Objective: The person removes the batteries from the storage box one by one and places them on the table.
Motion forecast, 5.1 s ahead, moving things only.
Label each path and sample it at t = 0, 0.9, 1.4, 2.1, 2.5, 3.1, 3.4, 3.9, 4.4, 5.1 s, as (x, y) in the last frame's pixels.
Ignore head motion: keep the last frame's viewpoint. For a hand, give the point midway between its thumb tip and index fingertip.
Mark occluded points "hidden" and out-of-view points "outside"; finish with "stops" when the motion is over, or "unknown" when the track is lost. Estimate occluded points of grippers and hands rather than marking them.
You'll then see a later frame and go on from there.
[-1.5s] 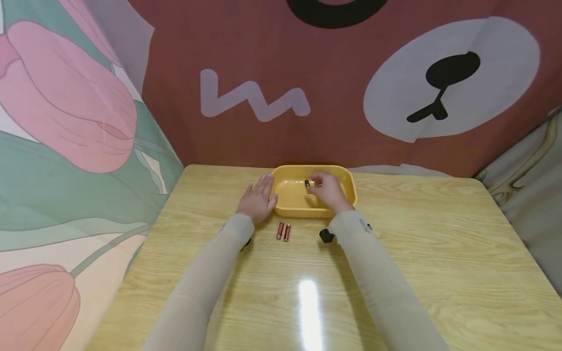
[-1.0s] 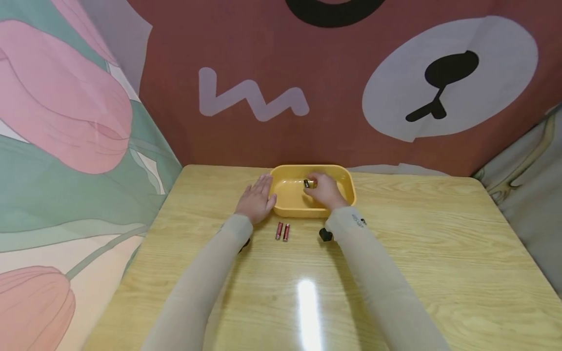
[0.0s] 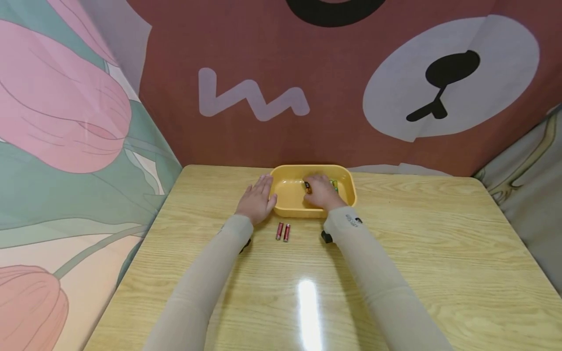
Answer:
black and gold battery: (307, 187) (305, 188) (304, 190) (303, 190) (303, 189) (304, 186) (304, 185) (304, 190) (305, 196) (304, 208)
right hand: (307, 187) (307, 189) (305, 193) (305, 191) (305, 190) (306, 186) (305, 185) (306, 191) (306, 198) (306, 210)

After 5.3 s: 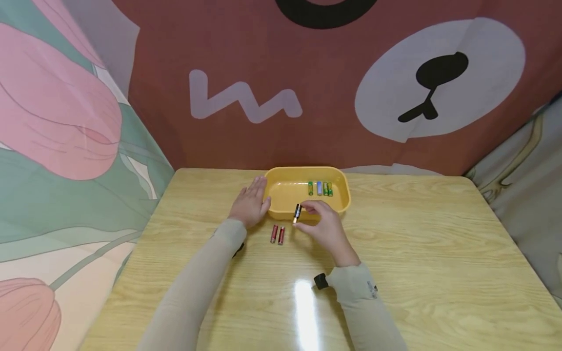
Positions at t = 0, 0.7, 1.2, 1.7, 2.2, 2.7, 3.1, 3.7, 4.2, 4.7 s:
black and gold battery: (297, 214) (294, 221) (292, 229) (290, 237) stops
right hand: (300, 215) (297, 223) (295, 230) (292, 238) stops

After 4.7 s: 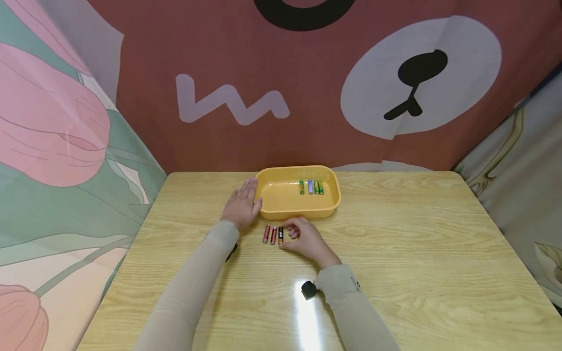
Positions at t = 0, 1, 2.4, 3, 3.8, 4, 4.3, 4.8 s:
right hand: (283, 238) (287, 230) (305, 191) (301, 189) stops

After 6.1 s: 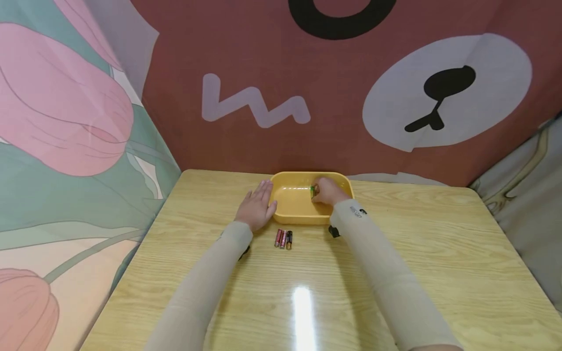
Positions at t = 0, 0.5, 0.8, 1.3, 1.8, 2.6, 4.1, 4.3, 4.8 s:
green battery: (313, 192) (316, 194) (316, 194) (312, 193) (313, 195) (320, 205) (303, 233) (299, 235) (297, 240)
right hand: (315, 193) (317, 199) (316, 198) (313, 195) (315, 196) (323, 206) (304, 234) (301, 237) (298, 241)

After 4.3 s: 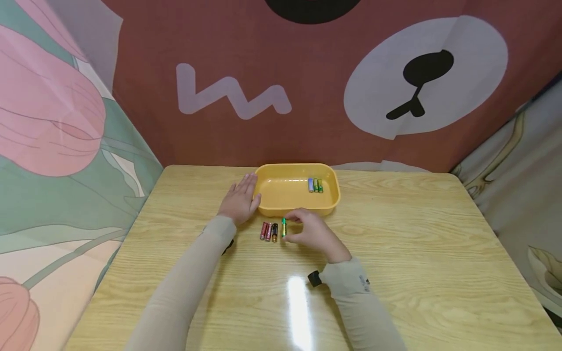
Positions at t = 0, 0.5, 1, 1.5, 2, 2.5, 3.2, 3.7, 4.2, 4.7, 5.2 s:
right hand: (286, 229) (283, 233) (282, 233) (282, 233) (283, 233) (283, 234) (283, 232) (285, 224) (293, 215) (306, 199) (311, 189)

